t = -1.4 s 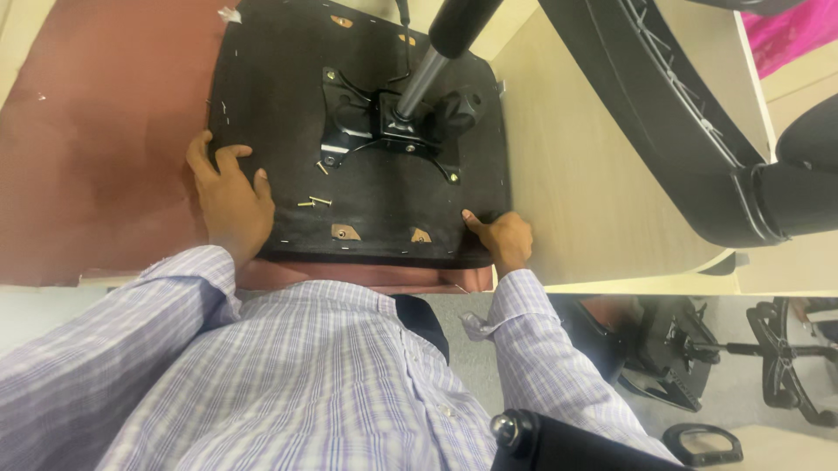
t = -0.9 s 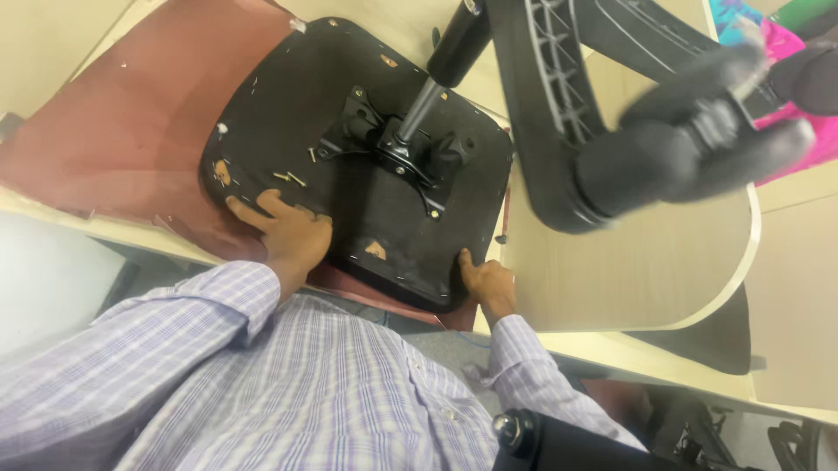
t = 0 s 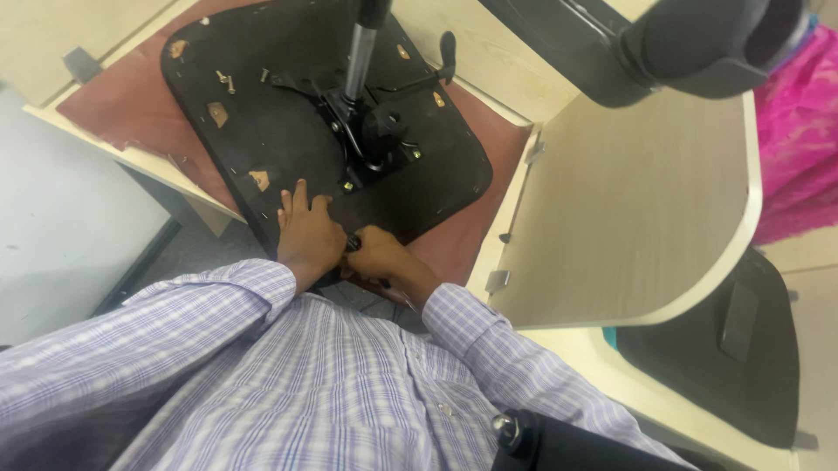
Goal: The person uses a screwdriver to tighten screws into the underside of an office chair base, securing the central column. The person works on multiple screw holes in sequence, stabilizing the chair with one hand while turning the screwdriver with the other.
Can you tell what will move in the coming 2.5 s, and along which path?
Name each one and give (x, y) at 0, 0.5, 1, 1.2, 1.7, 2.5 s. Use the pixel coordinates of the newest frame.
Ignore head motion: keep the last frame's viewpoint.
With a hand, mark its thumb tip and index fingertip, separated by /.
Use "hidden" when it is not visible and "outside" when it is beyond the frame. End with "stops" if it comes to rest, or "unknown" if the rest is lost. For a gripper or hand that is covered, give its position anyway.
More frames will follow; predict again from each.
black-handled screwdriver: (356, 246) (391, 170) (398, 161) (397, 164) (396, 170) (400, 175)
left hand: (331, 223)/(329, 193) (349, 220)/(349, 204) (350, 211)/(345, 195) stops
right hand: (339, 262)/(350, 267) (388, 158)/(403, 149) (393, 148)/(405, 132) (397, 149)/(407, 132) (396, 159)/(402, 137) (399, 165)/(413, 144)

